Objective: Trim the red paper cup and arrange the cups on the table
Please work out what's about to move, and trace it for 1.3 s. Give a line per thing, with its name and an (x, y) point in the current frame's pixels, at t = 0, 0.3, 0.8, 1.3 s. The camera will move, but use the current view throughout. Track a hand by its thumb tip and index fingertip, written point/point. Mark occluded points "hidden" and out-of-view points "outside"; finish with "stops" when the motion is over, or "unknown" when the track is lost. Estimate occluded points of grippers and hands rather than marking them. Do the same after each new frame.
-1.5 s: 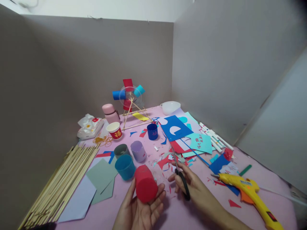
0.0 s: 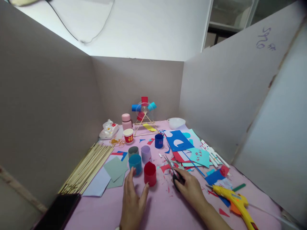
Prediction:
black-handled scissors: (174, 173) (188, 175) (195, 194) (190, 184)
left hand: (146, 184)/(134, 168) (144, 208)/(138, 189) (147, 205)/(147, 191) (149, 205)/(150, 191)
right hand: (177, 180)/(173, 168) (187, 168)/(181, 169) (184, 193)/(187, 187) (189, 188)/(189, 175)

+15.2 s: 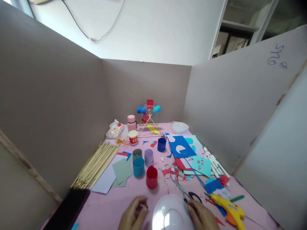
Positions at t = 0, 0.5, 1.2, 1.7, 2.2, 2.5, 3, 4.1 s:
lavender paper cup: (149, 157) (149, 157) (152, 143) (149, 142) (151, 144) (151, 146) (150, 148) (144, 149)
teal paper cup: (139, 167) (139, 167) (136, 152) (135, 149) (135, 147) stops
gray-green paper cup: (137, 153) (139, 153) (139, 141) (139, 139) stops
clear round plastic lid: (173, 217) (172, 206) stops
left hand: (143, 199)/(144, 195) (141, 158)/(140, 153) (138, 146)/(137, 143) (139, 142)/(139, 139) (140, 139)/(140, 137) (146, 141)/(147, 135) (146, 142)/(147, 141) (130, 153)/(127, 151)
right hand: (189, 206)/(185, 206) (158, 163)/(155, 158) (152, 140)/(152, 141) (154, 139)/(152, 141) (156, 143)/(154, 145) (156, 145)/(154, 147) (154, 146)/(152, 150) (148, 142)/(149, 141)

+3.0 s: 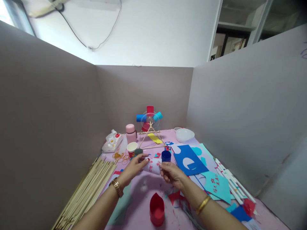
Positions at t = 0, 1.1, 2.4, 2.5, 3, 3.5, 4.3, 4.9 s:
red paper cup: (157, 210) (157, 210) (157, 210) (158, 209) (161, 164) (158, 162) (160, 160) (160, 160)
black-handled scissors: (192, 218) (192, 218) (192, 218) (192, 218) (192, 218) (192, 218) outside (211, 217)
lavender paper cup: (154, 166) (146, 166) (149, 164) stops
left hand: (149, 159)/(149, 156) (130, 175)/(126, 171) (142, 197)/(142, 193) (142, 197)/(142, 192) (141, 198)/(141, 194) (141, 198)/(142, 195) outside outside
right hand: (158, 163)/(157, 167) (152, 157)/(152, 156) (159, 192)/(154, 183) (167, 218)/(159, 205) (165, 163)/(165, 167) (156, 156)/(157, 155) outside/(207, 227) outside

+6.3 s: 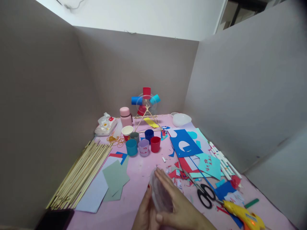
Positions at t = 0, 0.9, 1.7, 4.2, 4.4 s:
clear round plastic lid: (162, 194) (184, 172) (165, 182) (165, 176) (166, 179)
clear round plastic lid: hidden (165, 200) (160, 192) hidden (160, 184)
left hand: (152, 185)/(161, 182) (156, 186)/(151, 176) (141, 183)/(148, 175) unknown
right hand: (156, 226)/(155, 174) (188, 168)/(183, 166) (177, 170)/(179, 176) (175, 164)/(170, 160) (178, 166)/(173, 161)

